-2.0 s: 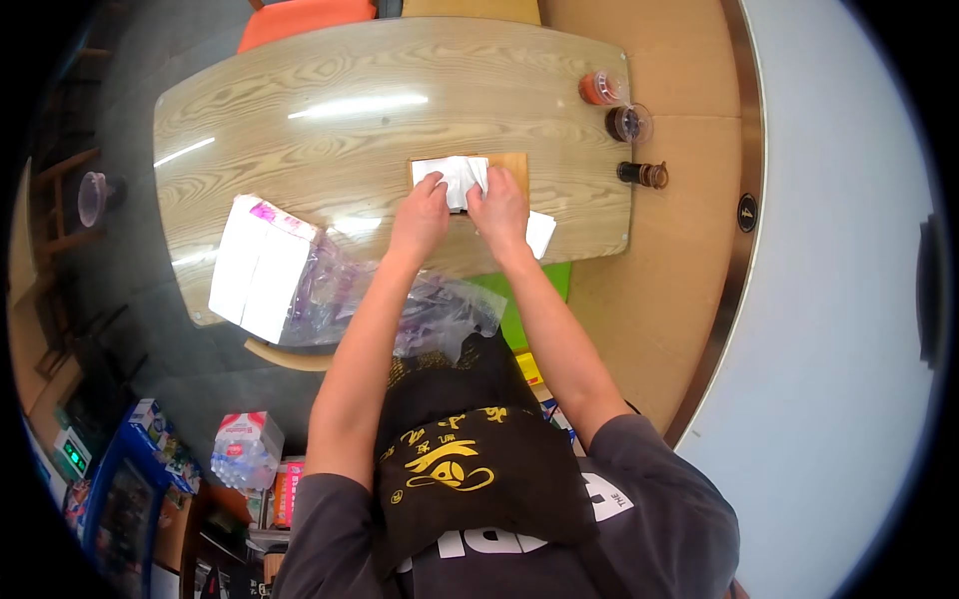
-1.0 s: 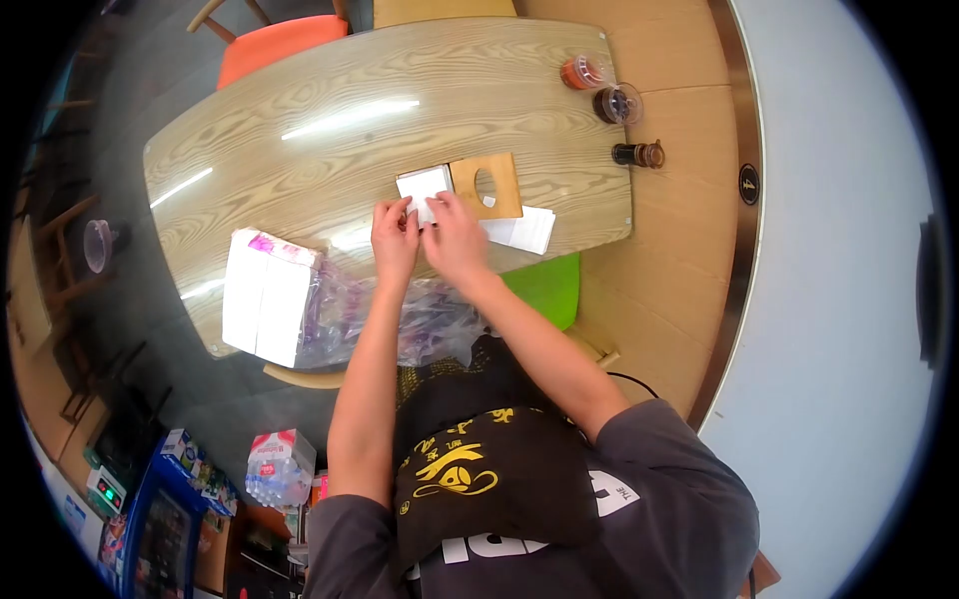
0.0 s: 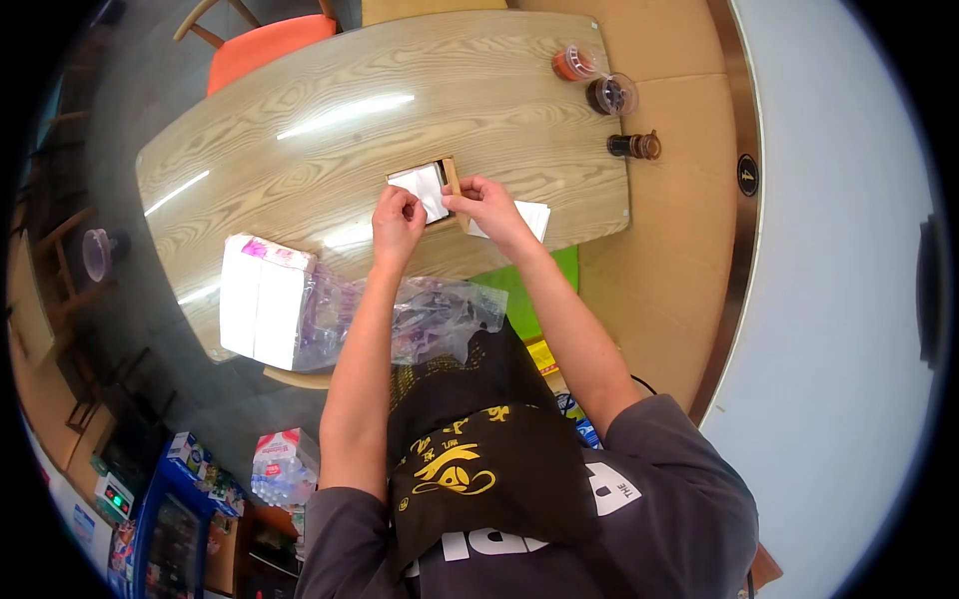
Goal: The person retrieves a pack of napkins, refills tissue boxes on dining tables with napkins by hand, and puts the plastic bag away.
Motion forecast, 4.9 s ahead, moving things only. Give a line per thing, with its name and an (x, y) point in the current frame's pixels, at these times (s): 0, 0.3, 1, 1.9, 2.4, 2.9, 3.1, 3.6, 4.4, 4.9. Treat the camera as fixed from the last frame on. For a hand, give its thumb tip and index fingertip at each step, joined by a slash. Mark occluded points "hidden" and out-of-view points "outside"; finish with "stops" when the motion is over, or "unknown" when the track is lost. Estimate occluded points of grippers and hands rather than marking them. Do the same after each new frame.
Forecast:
wooden tissue box: (424, 193) (422, 197) (418, 191) (593, 195) (593, 195) (593, 195) (593, 195) (593, 195) hidden hidden
clear plastic bag of napkins: (303, 307) (303, 307) (303, 307) (308, 306) (257, 370) (221, 514) (188, 498) (95, 467) (27, 326) (27, 322)
stack of white napkins: (418, 190) (399, 184) (420, 182) (611, 196) (611, 196) (611, 196) (611, 196) hidden hidden hidden
small stack of white napkins: (520, 222) (520, 222) (520, 222) (508, 221) (474, 283) (205, 408) (174, 403) (99, 375) (28, 334) (27, 343)
left hand: (417, 202)/(414, 205) (418, 203)/(415, 204) (381, 241)/(382, 233) (352, 343)/(356, 341) (279, 410)/(278, 402) (201, 528)/(196, 520) (182, 512)/(177, 506) (93, 485)/(89, 477) (28, 348)/(29, 343) unknown
right hand: (445, 199)/(448, 191) (419, 201)/(423, 207) (403, 206)/(461, 157) (514, 218)/(548, 203) (473, 251)/(478, 237) (196, 379)/(200, 359) (168, 382)/(171, 363) (100, 362)/(101, 342) (31, 319)/(33, 309) (29, 333)/(32, 326)

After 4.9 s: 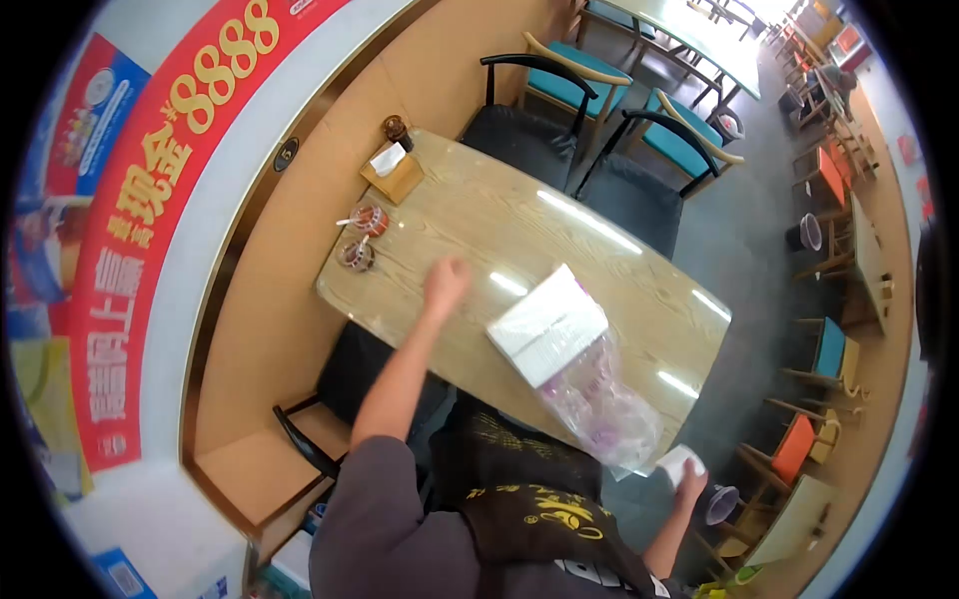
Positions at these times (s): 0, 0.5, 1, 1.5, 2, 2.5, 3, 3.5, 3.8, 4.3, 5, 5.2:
wooden tissue box: (393, 174) (389, 164) (462, 252) (466, 259) (470, 259) (466, 261) (468, 260) (463, 264) (452, 268) stops
small stack of white napkins: (679, 466) (640, 449) (611, 422) (609, 429) (604, 444) (612, 444) (605, 423) (580, 391) (560, 381) (540, 365) (517, 354) (518, 345)
thin bunch of white napkins: (388, 159) (385, 152) (462, 230) (472, 242) (489, 245) (484, 247) (484, 247) (484, 247) (484, 247) (484, 247) (438, 250) (443, 250)
left hand: (470, 272)/(462, 264) (402, 180)/(394, 170) (460, 273)/(461, 255) (484, 288)/(477, 261) (468, 284)/(473, 260) (439, 234)/(436, 224) (451, 285)/(454, 282) (456, 292)/(462, 290) (490, 340)/(503, 299) (523, 389)/(540, 364) (459, 285)/(454, 278) (461, 270)/(452, 265)
right hand: (688, 458)/(696, 456) (657, 453)/(671, 454) (626, 437)/(646, 438) (620, 439)/(638, 439) (616, 450)/(632, 451) (620, 443)/(639, 443) (615, 426)/(637, 423) (585, 392)/(609, 383) (554, 379)/(578, 355) (522, 391)/(572, 348) (540, 373)/(549, 366) (539, 366)/(550, 359)

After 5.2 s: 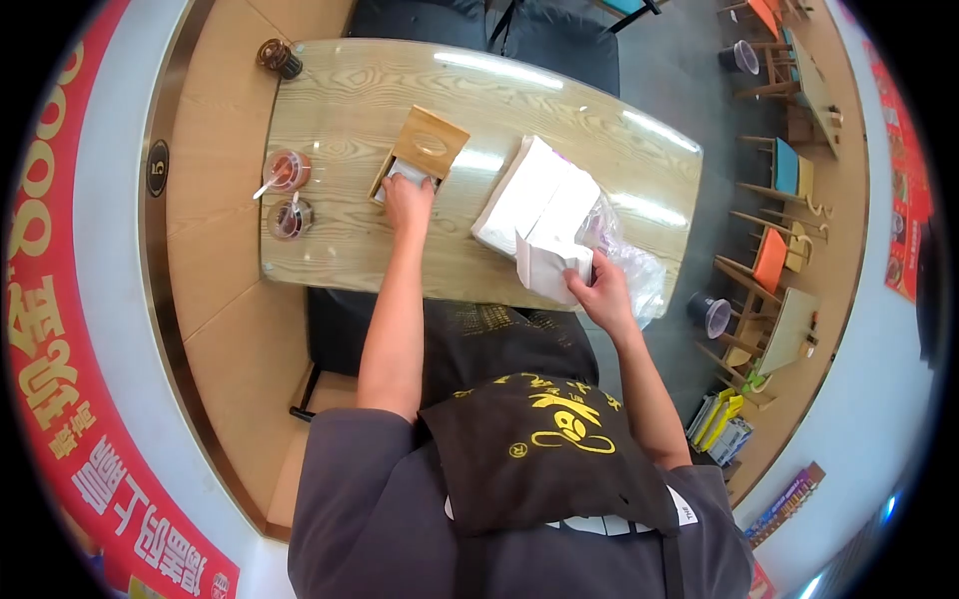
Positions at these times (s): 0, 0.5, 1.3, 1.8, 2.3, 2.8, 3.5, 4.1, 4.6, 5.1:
small stack of white napkins: (554, 268) (547, 253) (548, 251) (552, 257) (477, 211) (415, 174) (403, 186) (397, 180) (398, 184) (400, 187)
thin bunch of white napkins: (408, 177) (412, 175) (423, 179) (424, 181) (400, 191) (362, 214) (349, 226) (344, 191) (348, 175) (371, 173)
left hand: (422, 182)/(408, 180) (412, 185)/(403, 183) (410, 195)/(414, 184) (403, 194)/(405, 192) (386, 225)/(384, 221) (385, 214)/(379, 209) (380, 223)/(373, 218) (410, 197)/(403, 185) (371, 232)/(379, 222) (398, 204)/(387, 204)
right hand: (569, 273)/(574, 258) (564, 254)/(569, 241) (567, 254)/(575, 248) (568, 257)/(576, 249) (492, 219)/(500, 206) (430, 170)/(431, 159) (416, 174)/(414, 161) (416, 180)/(407, 158) (386, 209)/(387, 186) (413, 204)/(413, 196)

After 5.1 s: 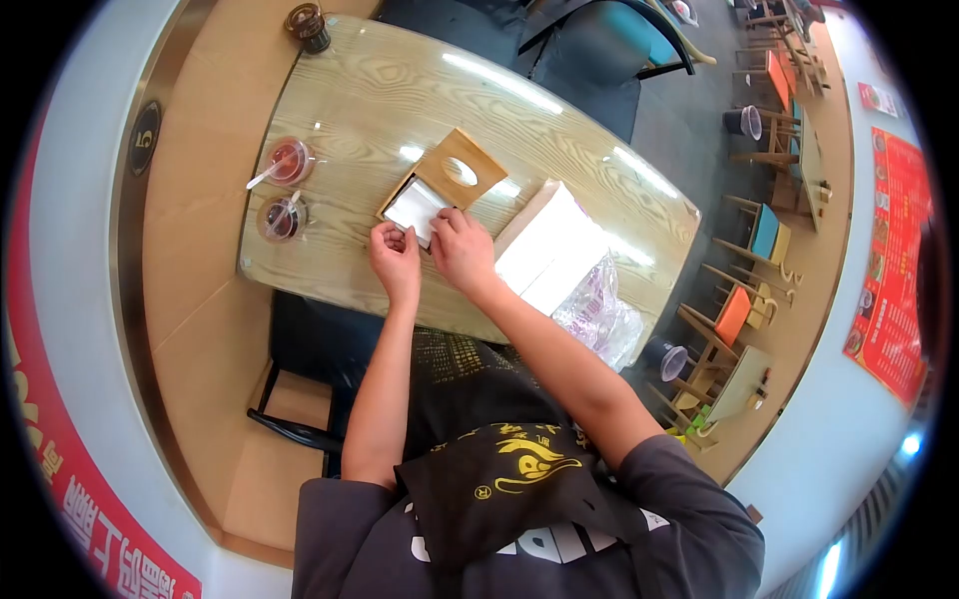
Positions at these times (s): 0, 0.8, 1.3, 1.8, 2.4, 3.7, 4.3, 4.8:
wooden tissue box: (421, 205) (421, 205) (421, 205) (419, 205) (420, 204) (347, 113) stops
clear plastic bag of napkins: (565, 267) (565, 267) (565, 267) (565, 267) (565, 267) (565, 267) (589, 295) (716, 398)
thin bunch of white napkins: (417, 210) (407, 209) (432, 205) (425, 213) (418, 204) (355, 101) stops
left hand: (411, 228)/(398, 225) (411, 232)/(395, 234) (420, 210)/(420, 208) (415, 223)/(412, 217) (415, 221)/(409, 212) (386, 150)/(382, 149) (525, 275)/(513, 259) (696, 366)/(691, 365)
right hand: (432, 236)/(433, 226) (429, 231)/(437, 229) (520, 201)/(521, 198) (452, 214)/(450, 189) (420, 225)/(423, 224) (631, 347)/(654, 362) (653, 381)/(644, 382) (747, 459)/(740, 459)

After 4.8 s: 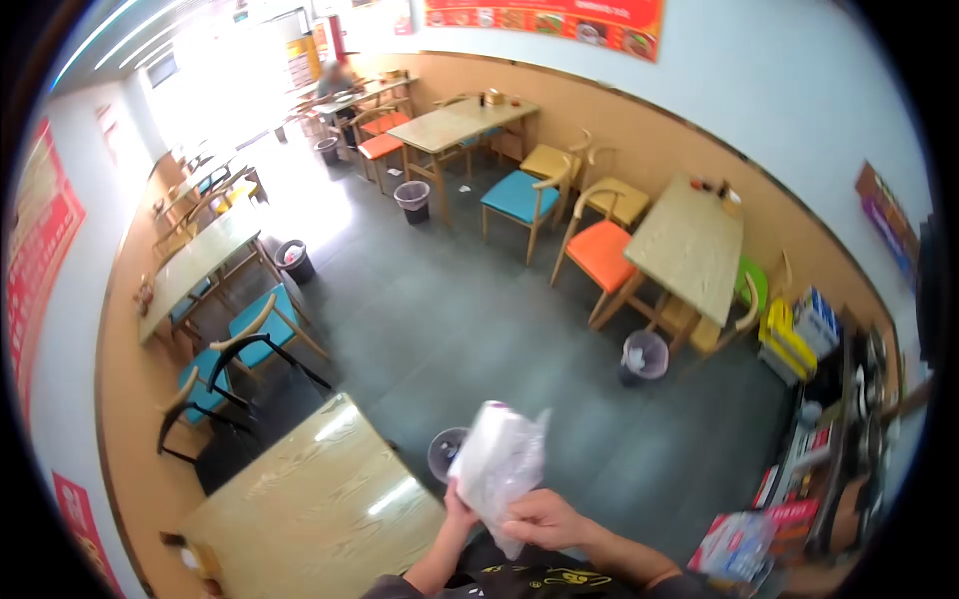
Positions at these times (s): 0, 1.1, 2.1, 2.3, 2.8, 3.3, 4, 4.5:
wooden tissue box: (147, 282) (147, 282) (147, 282) (147, 282) (147, 282) (143, 281) (173, 268) (173, 263)
clear plastic bag of napkins: (499, 469) (451, 186) (210, 173) (205, 200) (211, 224) (233, 232) (225, 234) (221, 234)
left hand: (454, 477)/(477, 468) (405, 356)/(408, 357) (289, 277)/(290, 277) (267, 270)/(269, 270) (171, 270)/(167, 273) (149, 278)/(143, 279) (177, 266)/(172, 264) (179, 263)/(173, 260)
right hand: (503, 529)/(521, 529) (452, 158)/(456, 158) (205, 144)/(206, 146) (220, 182)/(222, 184) (231, 192)/(232, 193) (240, 200)/(241, 202) (234, 207)/(235, 208) (235, 210)/(236, 212)

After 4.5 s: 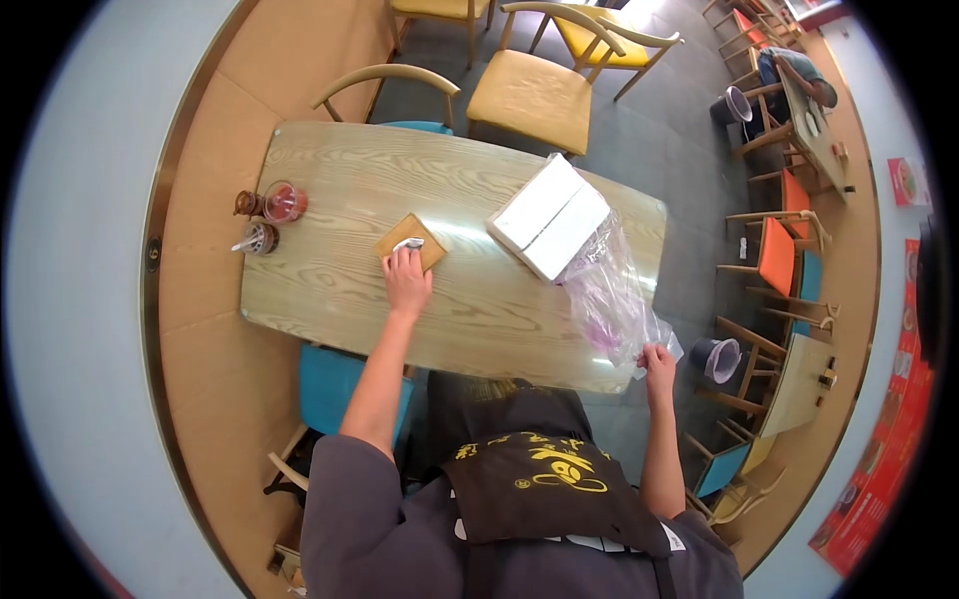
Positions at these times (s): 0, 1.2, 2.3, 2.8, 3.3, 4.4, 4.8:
clear plastic bag of napkins: (568, 243) (569, 243) (570, 246) (571, 246) (570, 244) (585, 264) (607, 294)
left hand: (431, 274)/(416, 247) (421, 263)/(409, 247) (424, 253)/(419, 254) (421, 251)/(417, 251) (446, 260)/(439, 261) (570, 354)/(578, 343) (635, 409)/(629, 405)
right hand: (646, 348)/(643, 358) (641, 344)/(636, 358) (633, 366)/(629, 379) (632, 366)/(628, 377) (629, 364)/(626, 375) (616, 398)/(607, 408) (639, 432)/(632, 433)

